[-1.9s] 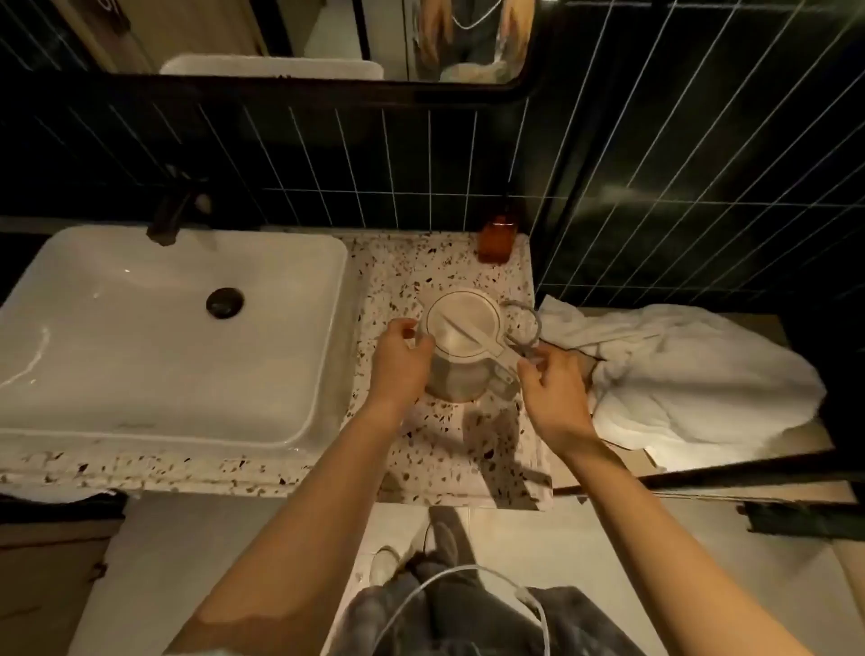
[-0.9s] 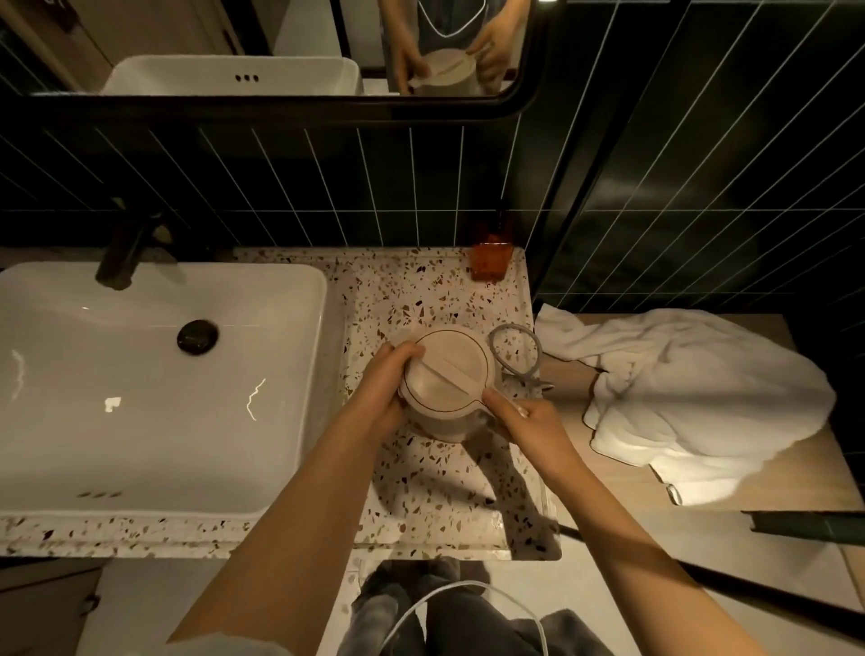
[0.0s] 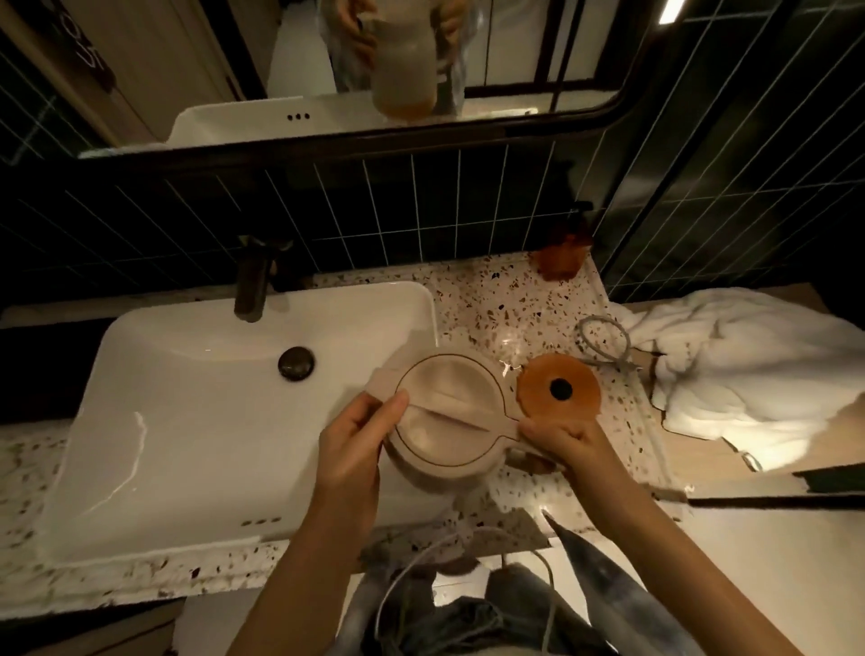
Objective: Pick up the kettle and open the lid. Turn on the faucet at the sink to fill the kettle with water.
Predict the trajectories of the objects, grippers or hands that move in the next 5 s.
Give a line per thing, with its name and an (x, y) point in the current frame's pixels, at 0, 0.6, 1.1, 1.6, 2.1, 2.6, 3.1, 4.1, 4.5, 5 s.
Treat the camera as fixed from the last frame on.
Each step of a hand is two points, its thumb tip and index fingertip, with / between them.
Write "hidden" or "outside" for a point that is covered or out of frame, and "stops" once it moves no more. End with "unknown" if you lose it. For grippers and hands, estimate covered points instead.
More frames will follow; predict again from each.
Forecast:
beige electric kettle: (450, 415) (419, 462) (426, 466) (419, 469) (412, 453) (423, 457) (401, 451) (265, 424) (261, 371) (260, 352)
hinged kettle lid: (450, 410) (421, 455) (427, 456) (427, 455) (454, 446) (482, 447) (465, 446) (298, 329) (297, 287) (291, 286)
left hand: (402, 398)/(408, 381) (381, 438)/(385, 419) (387, 436)/(363, 390) (388, 430)/(391, 391) (460, 440)/(453, 376) (395, 413)/(375, 353) (366, 424)/(387, 406) (224, 357)/(253, 372) (235, 310)/(254, 326) (232, 310)/(245, 311)
right hand: (524, 423)/(522, 457) (494, 481)/(482, 503) (500, 484)/(504, 529) (493, 479)/(496, 522) (489, 467)/(495, 511) (501, 466)/(498, 494) (483, 461)/(480, 512) (322, 365)/(323, 388) (315, 328)/(311, 344) (311, 316)/(311, 336)

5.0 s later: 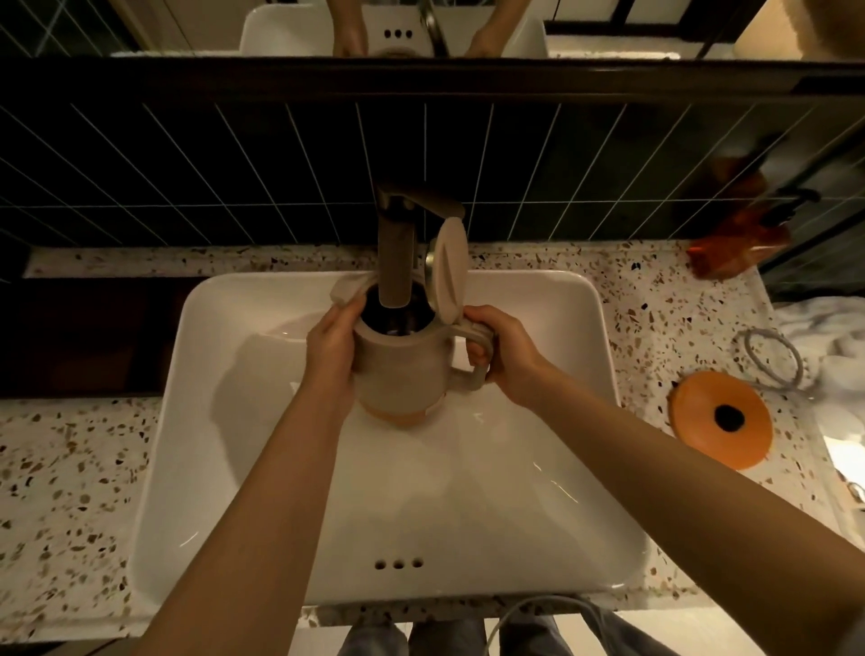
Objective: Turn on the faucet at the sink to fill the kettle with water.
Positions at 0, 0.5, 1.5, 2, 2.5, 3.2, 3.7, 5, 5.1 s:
hinged kettle lid: (449, 271) (457, 300) (457, 290) (457, 289) (458, 290) (461, 302) stops
left hand: (369, 295)/(374, 294) (365, 318)/(371, 323) (437, 215)/(439, 164) (420, 209)/(399, 146) (355, 296)/(341, 297) (359, 309)/(370, 309) stops

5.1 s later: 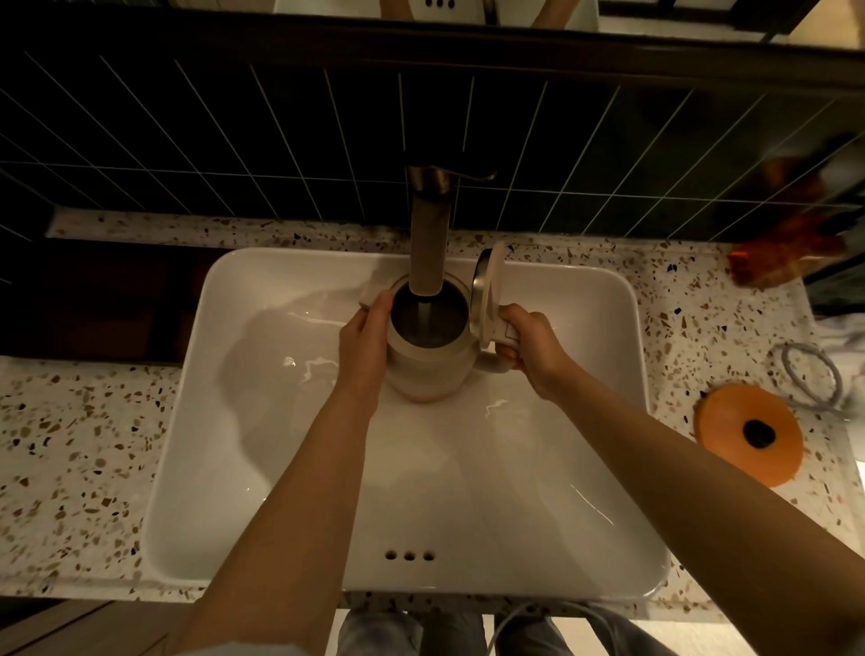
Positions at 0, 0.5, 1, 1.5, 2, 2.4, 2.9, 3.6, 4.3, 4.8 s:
beige electric kettle: (430, 338) (430, 338) (430, 338) (431, 338) (430, 338) (431, 338) (432, 339) (429, 337) (430, 344) (476, 396)
hinged kettle lid: (489, 292) (489, 293) (490, 293) (491, 294) (491, 292) (490, 293) (494, 296) (489, 296) (486, 308) (552, 378)
left hand: (388, 291)/(398, 295) (387, 292)/(396, 293) (387, 292)/(398, 294) (387, 292)/(398, 294) (389, 292)/(397, 294) (388, 290)/(396, 292) (457, 205)/(486, 155) (354, 260)/(350, 230) (389, 305)/(395, 307) (427, 357)/(430, 353)
right hand: (498, 312)/(492, 340) (498, 312)/(494, 341) (497, 311)/(489, 337) (499, 311)/(489, 338) (498, 312)/(488, 337) (500, 311)/(492, 339) (503, 314)/(492, 331) (503, 313)/(495, 335) (500, 321)/(490, 352) (560, 382)/(540, 420)

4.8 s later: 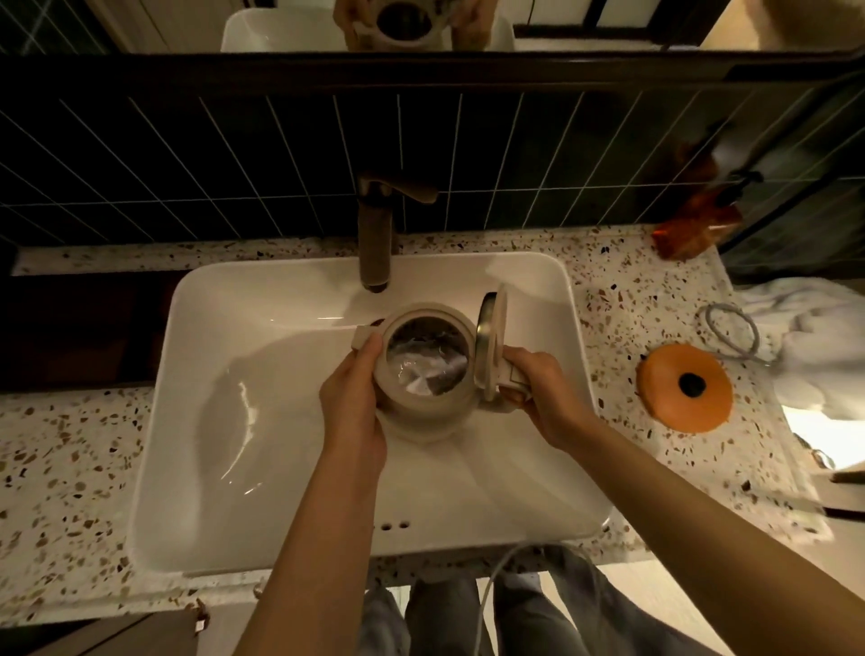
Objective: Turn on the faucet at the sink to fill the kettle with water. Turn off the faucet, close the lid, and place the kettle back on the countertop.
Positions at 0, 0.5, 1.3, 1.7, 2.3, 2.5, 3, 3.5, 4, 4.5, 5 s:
beige electric kettle: (428, 368) (605, 430) (693, 491) (699, 495) (695, 495) (700, 494) (687, 486) (746, 486) (804, 392) (780, 373) (790, 359)
hinged kettle lid: (492, 344) (714, 417) (799, 491) outside (778, 502) (746, 492) (689, 476) (748, 474) (810, 381) (784, 366) (796, 350)
left hand: (379, 336)/(383, 334) (550, 388)/(560, 388) (647, 446)/(610, 402) outside (752, 471)/(756, 414) (716, 475)/(717, 407) (686, 468)/(625, 372) (723, 469)/(675, 399) (802, 374)/(770, 344) (785, 353)/(732, 328) (804, 336)/(757, 312)
right hand: (499, 346)/(490, 386) (717, 409)/(669, 429) (804, 490)/(737, 503) (814, 492)/(751, 502) (793, 486)/(782, 532) (804, 490)/(787, 531) (801, 487)/(752, 492) (862, 489)/(828, 501) outside/(854, 391) (852, 382)/(839, 378) (852, 371)/outside

